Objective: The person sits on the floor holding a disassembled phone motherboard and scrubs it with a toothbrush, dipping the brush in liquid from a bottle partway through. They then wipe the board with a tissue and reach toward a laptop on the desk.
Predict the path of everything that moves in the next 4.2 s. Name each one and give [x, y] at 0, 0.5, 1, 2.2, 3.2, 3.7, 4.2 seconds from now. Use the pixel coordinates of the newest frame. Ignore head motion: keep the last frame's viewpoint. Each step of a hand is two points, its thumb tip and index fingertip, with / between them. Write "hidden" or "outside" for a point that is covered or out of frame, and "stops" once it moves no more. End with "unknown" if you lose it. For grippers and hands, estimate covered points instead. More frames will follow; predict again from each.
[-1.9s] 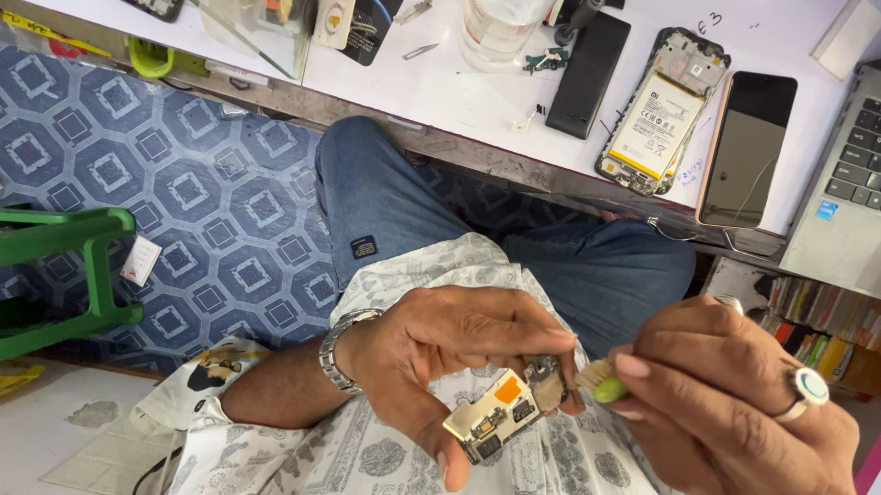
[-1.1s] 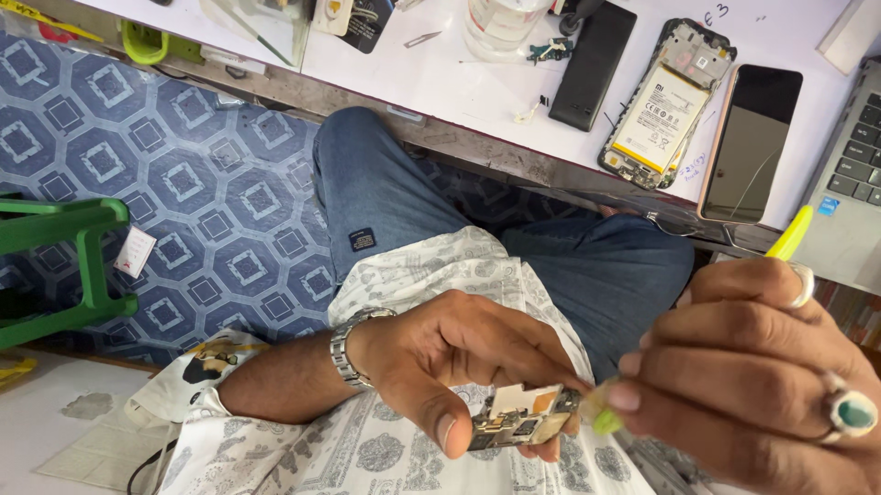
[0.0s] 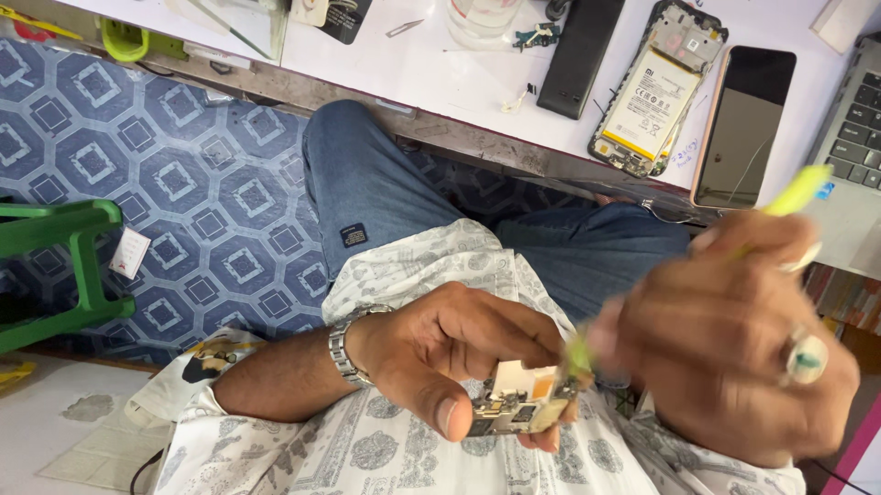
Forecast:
phone motherboard with orange sticker: [523, 401] [522, 369] [521, 366] [523, 363] [524, 359] [527, 359] [519, 357]
yellow-green toothbrush: [709, 268] [628, 350] [627, 338] [636, 358] [639, 339] [631, 324] [631, 257]
left hand: [447, 419]/[548, 402] [476, 379]/[553, 357] [473, 382]/[551, 352] [462, 382]/[555, 329] [475, 374]/[559, 340] [477, 377]/[556, 349] [453, 359]/[558, 345]
right hand: [571, 360]/[571, 347] [578, 366]/[588, 348] [571, 349]/[568, 333] [518, 400]/[547, 385] [569, 332]/[583, 315] [568, 329]/[568, 316] [609, 283]/[594, 250]

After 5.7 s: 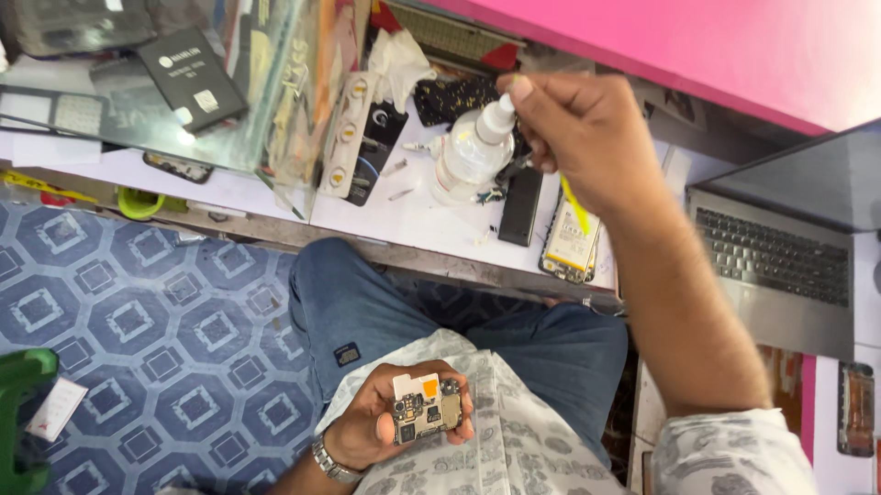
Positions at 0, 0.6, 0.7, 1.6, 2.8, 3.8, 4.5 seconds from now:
phone motherboard with orange sticker: [427, 407] [437, 387] [441, 390] [429, 404] [500, 429] [524, 434] [523, 438]
yellow-green toothbrush: [562, 179] [532, 165] [535, 167] [533, 192] [599, 382] [646, 353] [635, 365]
left hand: [380, 422]/[459, 379] [391, 401]/[467, 364] [393, 406]/[470, 366] [382, 423]/[461, 376] [450, 448]/[527, 402] [477, 454]/[540, 434] [476, 457]/[537, 434]
right hand: [519, 86]/[501, 96] [507, 87]/[495, 80] [508, 89]/[495, 79] [519, 98]/[505, 101] [576, 417]/[584, 402] [566, 421]/[580, 416] [579, 435]/[587, 411]

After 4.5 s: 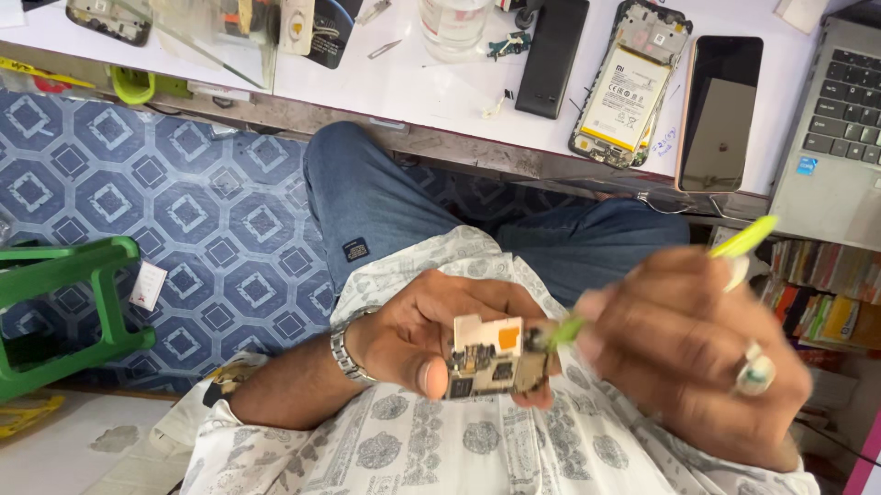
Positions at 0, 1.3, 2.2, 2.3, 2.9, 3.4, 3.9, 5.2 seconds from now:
phone motherboard with orange sticker: [496, 359] [502, 368] [518, 411] [522, 402] [522, 398] [522, 393] [529, 389] [515, 380]
yellow-green toothbrush: [663, 279] [665, 313] [708, 299] [696, 297] [712, 280] [747, 260] [708, 288] [762, 236]
left hand: [431, 378]/[517, 355] [431, 383]/[535, 356] [459, 411]/[541, 414] [461, 408]/[536, 415] [464, 403]/[551, 395] [466, 403]/[553, 387] [461, 397]/[549, 380] [446, 387]/[555, 359]
right hand: [570, 361]/[581, 335] [608, 377]/[620, 357] [580, 399]/[589, 411] [557, 397]/[570, 413] [586, 368]/[597, 381] [620, 387]/[635, 398] [567, 366]/[571, 393] [597, 313]/[609, 318]

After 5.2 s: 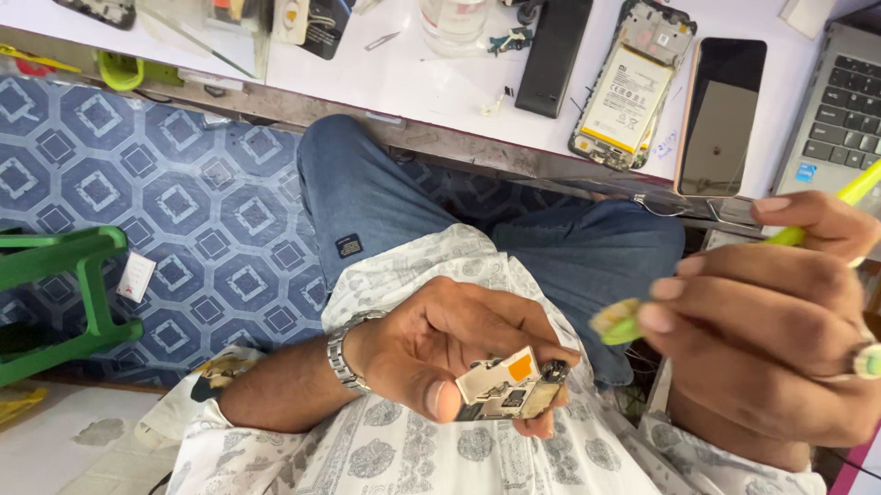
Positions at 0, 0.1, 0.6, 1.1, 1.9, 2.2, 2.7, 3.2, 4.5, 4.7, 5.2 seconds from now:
phone motherboard with orange sticker: [509, 388] [503, 385] [487, 376] [491, 371] [495, 380] [500, 379] [512, 377] [485, 357] [491, 356] [495, 362] [485, 365]
yellow-green toothbrush: [771, 247] [727, 264] [599, 311] [644, 331] [654, 305] [667, 302] [646, 325] [661, 298] [569, 353] [568, 339] [564, 355]
left hand: [438, 395]/[551, 366] [427, 393]/[546, 355] [394, 417]/[544, 327] [407, 423]/[545, 312] [434, 445]/[538, 323] [441, 448]/[541, 324] [453, 451]/[548, 324] [423, 418]/[529, 296] [432, 437]/[505, 298] [440, 442]/[513, 308] [427, 446]/[498, 312]
right hand: [597, 322]/[609, 328] [621, 297]/[646, 304] [608, 305]/[616, 287] [632, 324]/[639, 321] [577, 333]/[598, 321] [575, 342]/[602, 318] [568, 339]/[592, 336] [650, 286]/[663, 282] [563, 377]/[585, 363] [550, 329]/[575, 317] [560, 363]/[585, 371]

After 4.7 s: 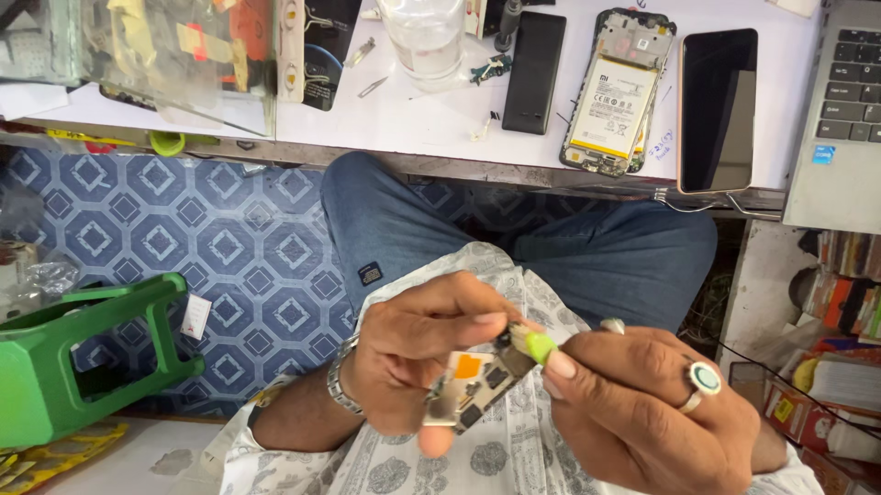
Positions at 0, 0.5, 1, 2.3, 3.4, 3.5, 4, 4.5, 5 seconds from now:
yellow-green toothbrush: [548, 353] [555, 369] [559, 362] [545, 371] [513, 419] [566, 352] [567, 341] [536, 360] [509, 414]
left hand: [433, 459]/[491, 327] [418, 464]/[477, 332] [424, 464]/[498, 330] [428, 450]/[487, 308] [450, 467]/[488, 309] [439, 466]/[481, 305] [443, 461]/[476, 294] [437, 476]/[468, 309] [434, 474]/[467, 300]
right hand: [535, 344]/[547, 332] [555, 376]/[574, 384] [553, 373]/[577, 378] [536, 377]/[547, 373] [553, 389]/[547, 386] [558, 350]/[551, 344] [578, 383]/[578, 364] [565, 389]/[570, 371] [527, 411]/[512, 376]

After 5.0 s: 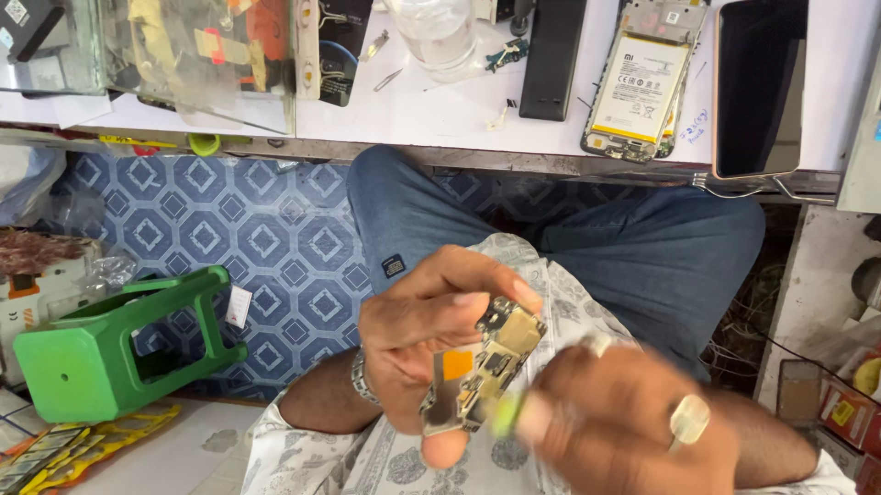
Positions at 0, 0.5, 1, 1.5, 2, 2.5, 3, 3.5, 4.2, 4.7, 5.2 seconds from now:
phone motherboard with orange sticker: [482, 367] [461, 375] [482, 383] [485, 371] [491, 360] [519, 348] [488, 351] [424, 320] [416, 319] [412, 307] [408, 317]
yellow-green toothbrush: [515, 410] [583, 269] [588, 291] [593, 314] [599, 341] [613, 348] [591, 333] [578, 134] [531, 7] [524, 8] [545, 4]
left hand: [439, 466]/[470, 294] [400, 472]/[475, 290] [410, 468]/[501, 297] [426, 463]/[501, 288] [472, 452]/[471, 247] [466, 468]/[439, 279] [410, 369]/[494, 282] [378, 347]/[430, 276] [379, 346]/[421, 283] [380, 333]/[419, 272] [374, 346]/[410, 279]
right hand: [535, 407]/[518, 372] [601, 283]/[605, 270] [589, 296]/[591, 282] [585, 302]/[590, 286] [583, 356]/[573, 322] [574, 382]/[566, 366] [553, 371]/[553, 360] [580, 77]/[550, 41] outside outside outside

